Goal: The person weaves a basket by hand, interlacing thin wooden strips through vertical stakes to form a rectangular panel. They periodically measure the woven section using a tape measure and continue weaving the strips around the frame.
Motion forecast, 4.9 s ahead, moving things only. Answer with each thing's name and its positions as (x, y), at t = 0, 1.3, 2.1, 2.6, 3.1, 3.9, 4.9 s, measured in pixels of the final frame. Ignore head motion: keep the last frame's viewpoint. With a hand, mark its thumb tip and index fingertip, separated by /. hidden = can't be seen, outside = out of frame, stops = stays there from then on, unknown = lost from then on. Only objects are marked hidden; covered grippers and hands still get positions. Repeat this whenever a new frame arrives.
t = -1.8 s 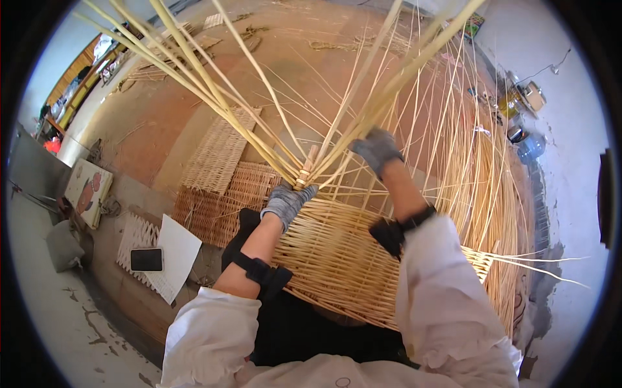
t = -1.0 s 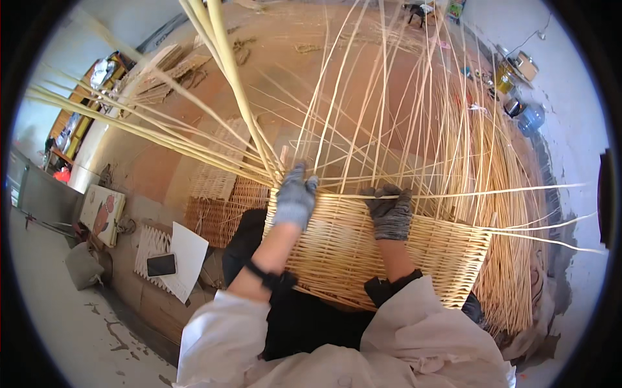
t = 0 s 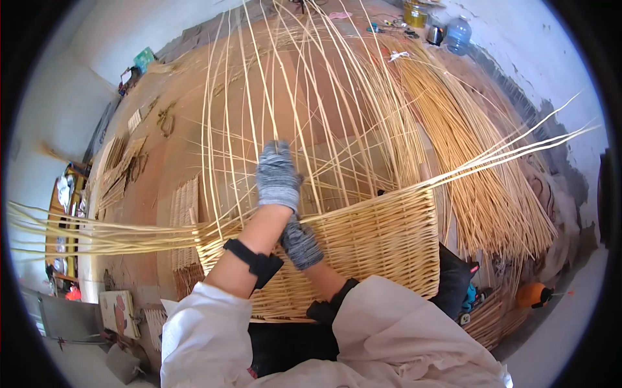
woven wicker panel with stakes: (335, 257) (294, 263) (312, 263) (327, 262) (320, 264) stops
long thin willow strip: (418, 186) (352, 139) (320, 115) (412, 144) (365, 121) (455, 187) hidden
left hand: (301, 170)/(278, 136) (260, 211)/(251, 220) (307, 208)/(298, 210) (327, 177)/(305, 166) (361, 186)/(348, 190) (430, 210)/(409, 182) (370, 177)/(381, 183)
right hand: (281, 230)/(278, 222) (316, 170)/(325, 150) (325, 136)/(328, 125) (400, 160)/(395, 156) (371, 124)/(375, 101) (471, 173)/(466, 174) (415, 186)/(413, 176)

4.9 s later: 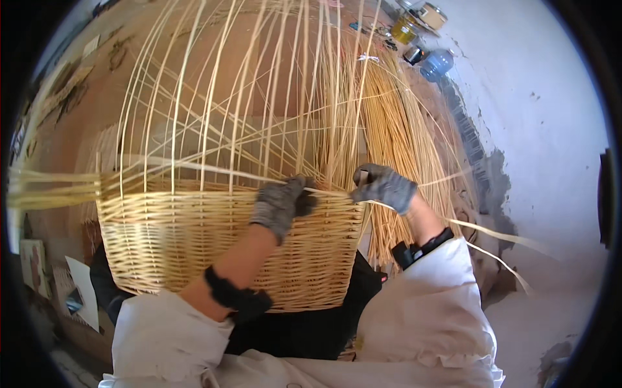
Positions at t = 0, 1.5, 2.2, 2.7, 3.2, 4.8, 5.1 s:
woven wicker panel with stakes: (228, 244) (184, 257) (188, 260) (176, 266) (179, 256) (209, 257) (207, 253)
long thin willow strip: hidden (128, 84) (242, 180) (251, 189) (226, 161) (265, 81) (369, 152)
left hand: (304, 169)/(314, 178) (113, 220)/(111, 207) (135, 187)/(132, 187) (138, 217)/(131, 216) (134, 195)/(126, 198) (253, 225)/(238, 183) (250, 175)/(224, 156)
right hand: (350, 191)/(349, 180) (129, 186)/(131, 181) (167, 204)/(150, 199) (198, 190)/(200, 185) (209, 157)/(207, 144) (261, 111)/(267, 103) (315, 176)/(313, 168)

